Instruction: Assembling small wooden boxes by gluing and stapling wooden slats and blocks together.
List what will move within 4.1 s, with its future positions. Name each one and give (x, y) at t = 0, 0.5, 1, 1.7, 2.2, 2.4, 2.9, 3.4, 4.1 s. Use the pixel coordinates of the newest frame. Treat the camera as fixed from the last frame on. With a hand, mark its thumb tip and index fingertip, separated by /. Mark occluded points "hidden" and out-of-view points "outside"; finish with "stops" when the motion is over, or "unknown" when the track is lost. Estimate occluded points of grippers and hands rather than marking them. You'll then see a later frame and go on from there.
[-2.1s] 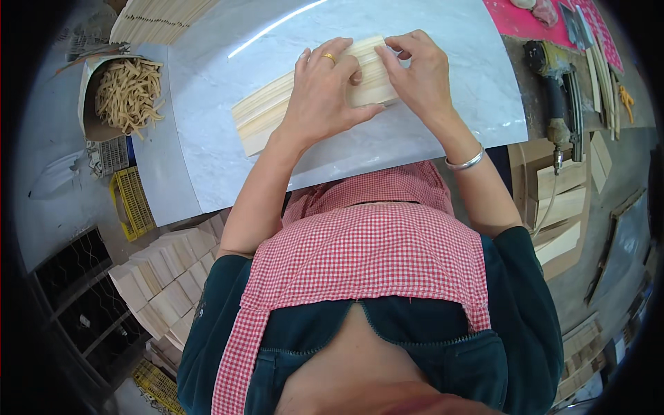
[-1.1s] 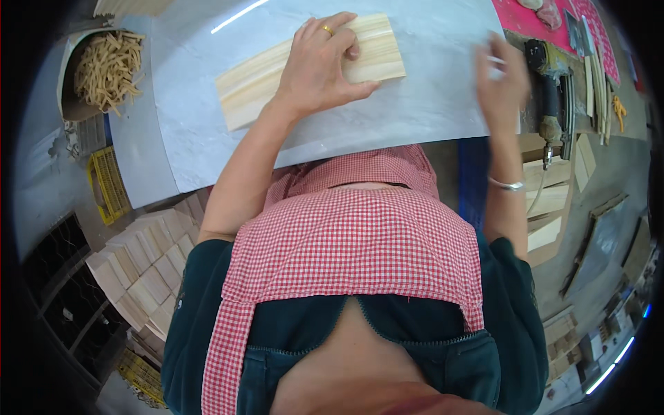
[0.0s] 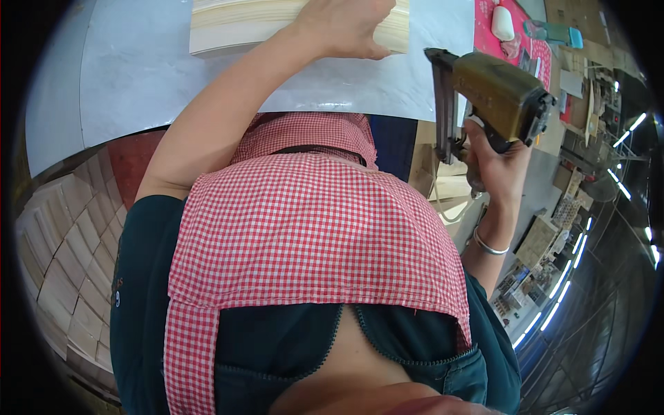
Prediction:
small wooden box: (298, 21) (306, 21) (305, 20) (299, 18) (300, 18) (299, 18) (304, 15) (370, 4) (360, 8)
pneumatic staple gun: (490, 104) (480, 96) (486, 75) (483, 37) (478, 25) (483, 30) (496, 91) (482, 79) (462, 61)
left hand: (389, 60)/(372, 32) (398, 62)/(382, 32) (392, 54)/(381, 23) (392, 48)/(387, 13) (393, 51)/(389, 14) (390, 49)/(388, 12) (201, 61)/(201, 22) (297, 38)/(296, 3) (299, 49)/(297, 8)
right hand: (476, 120)/(482, 119) (461, 120)/(466, 124) (462, 97)/(468, 106) (467, 58)/(478, 74) (465, 44)/(479, 60) (468, 49)/(480, 67) (480, 103)/(483, 120) (464, 97)/(471, 107) (446, 89)/(457, 88)

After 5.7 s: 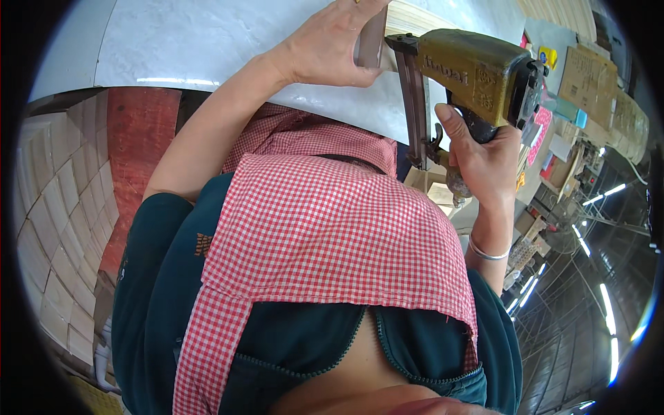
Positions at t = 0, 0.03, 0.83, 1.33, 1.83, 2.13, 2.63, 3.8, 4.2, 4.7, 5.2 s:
small wooden box: (413, 29) (413, 29) (407, 41) (427, 46) (442, 55) (441, 53) (439, 55) outside hidden hidden hidden
pneumatic staple gun: (467, 87) (467, 87) (479, 37) (520, 62) (518, 73) (518, 74) (513, 73) hidden hidden hidden hidden
left hand: (379, 71)/outside (380, 72)/outside (385, 55)/outside (392, 55)/outside (416, 69)/(430, 45) (417, 68)/(430, 44) (415, 68)/(429, 45) (211, 28)/outside unknown
right hand: (439, 108)/(450, 108) (440, 110)/(451, 108) (457, 58)/(473, 66) (502, 74)/(510, 87) (506, 82)/(513, 99) (505, 82)/(509, 97) (506, 83)/(510, 99) (499, 136)/(503, 139) (508, 115)/(516, 114) (494, 89)/(504, 90) (481, 76)/(490, 73)

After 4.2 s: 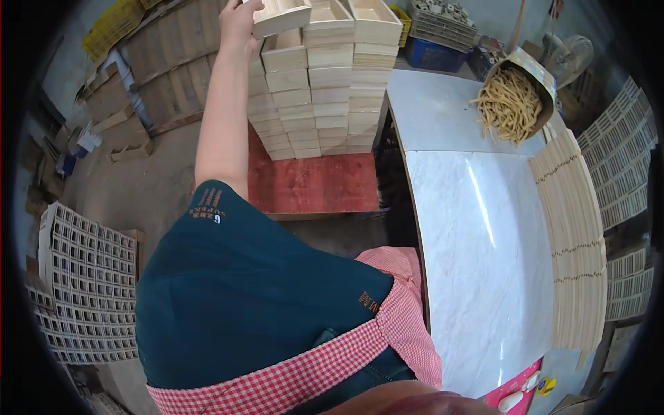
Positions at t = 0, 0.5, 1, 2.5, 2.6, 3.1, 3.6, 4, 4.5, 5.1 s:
small wooden box: (280, 12) (283, 22) (277, 23) (361, 20) (361, 20) (361, 20) (361, 20) hidden hidden hidden
left hand: (257, 2)/outside (268, 16)/(255, 17) (303, 19)/(292, 18) (381, 38)/(379, 32) (404, 75)/(400, 76) (443, 202)/(432, 202) (477, 222)/(477, 218) (586, 189)/(580, 203) (501, 228)/(492, 239) (482, 213)/(511, 213)
right hand: (487, 407)/(493, 410) (488, 394)/(494, 398) (487, 381)/(493, 386) (522, 360)/(531, 362) (547, 347)/(558, 347) (590, 303)/(605, 289) (592, 309)/(600, 301) (578, 317)/(588, 315) (505, 341)/(517, 334) outside

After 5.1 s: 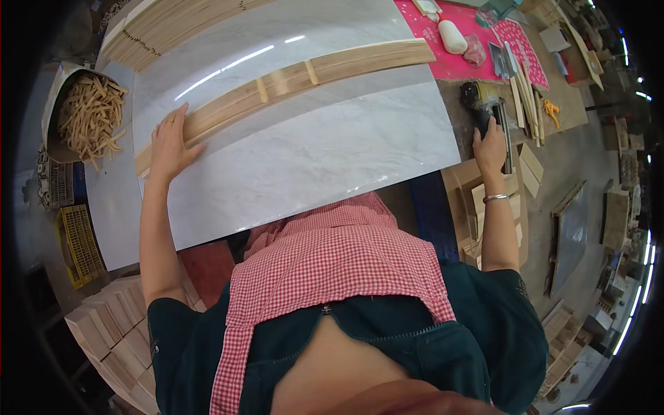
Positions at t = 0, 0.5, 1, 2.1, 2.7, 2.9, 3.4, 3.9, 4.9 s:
pneumatic staple gun: (485, 116) (496, 105) stops
darker grooved wooden slat: (286, 81) (287, 83) (288, 66) (311, 159) (316, 180) (319, 159) (319, 159) (323, 160) (312, 172)
pale grooved wooden slat: hidden hidden hidden (311, 108) (311, 108) (311, 108) (311, 108) (311, 108) (293, 115)
left hand: (193, 141)/(184, 104) (188, 149)/(182, 116) (185, 125)/(180, 103) (214, 206)/(200, 180) (224, 228)/(207, 204) (224, 215)/(203, 190) (194, 208)/(163, 204) (174, 198)/(155, 197) (167, 155)/(155, 160)
right hand: (478, 130)/(491, 118) (399, 66)/(395, 39) (393, 54)/(386, 39) (418, 136)/(415, 111) (425, 162)/(430, 139) (432, 143)/(438, 124) (450, 122)/(457, 113) (454, 107)/(459, 102) (438, 69)/(445, 70)

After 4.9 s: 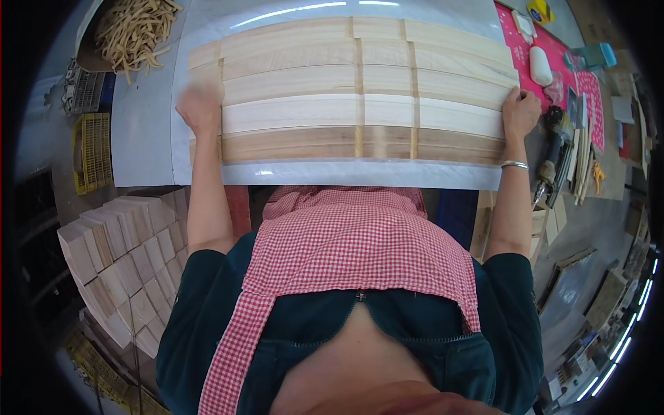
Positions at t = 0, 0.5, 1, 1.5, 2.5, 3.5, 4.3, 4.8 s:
pale grooved wooden slat: (358, 80) (375, 51) stops
pale grooved wooden slat: (358, 53) (357, 54) (366, 38) stops
pale grooved wooden slat: (351, 28) (351, 28) (358, 32) (367, 10) stops
left hand: (209, 84)/(194, 86) (203, 67)/(187, 68) (205, 66)/(192, 68) (211, 67)/(195, 69) unknown
right hand: (515, 88)/(520, 92) (509, 65)/(515, 70) (509, 65)/(516, 70) (509, 62)/(521, 71) (383, 11)/(396, 5) (530, 69)/(543, 65) (545, 66)/(547, 78) (537, 55)/(540, 71)

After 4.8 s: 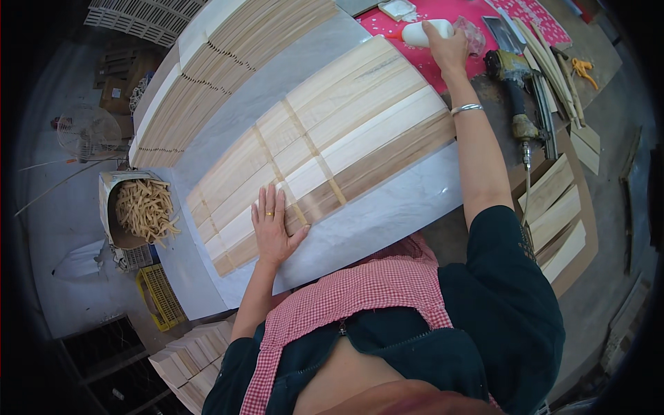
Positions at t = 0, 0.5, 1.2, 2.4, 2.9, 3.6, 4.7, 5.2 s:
white glue bottle with red nozzle: (425, 33) (450, 51) (487, 92) (321, 84) (339, 109) (385, 183) (301, 137) (340, 203)
right hand: (423, 24)/(446, 32) (451, 42)/(468, 45) (491, 81)/(503, 82) (312, 80)/(341, 73) (333, 100)/(361, 96) (387, 170)/(407, 166) (295, 130)/(320, 122) (337, 193)/(358, 179)

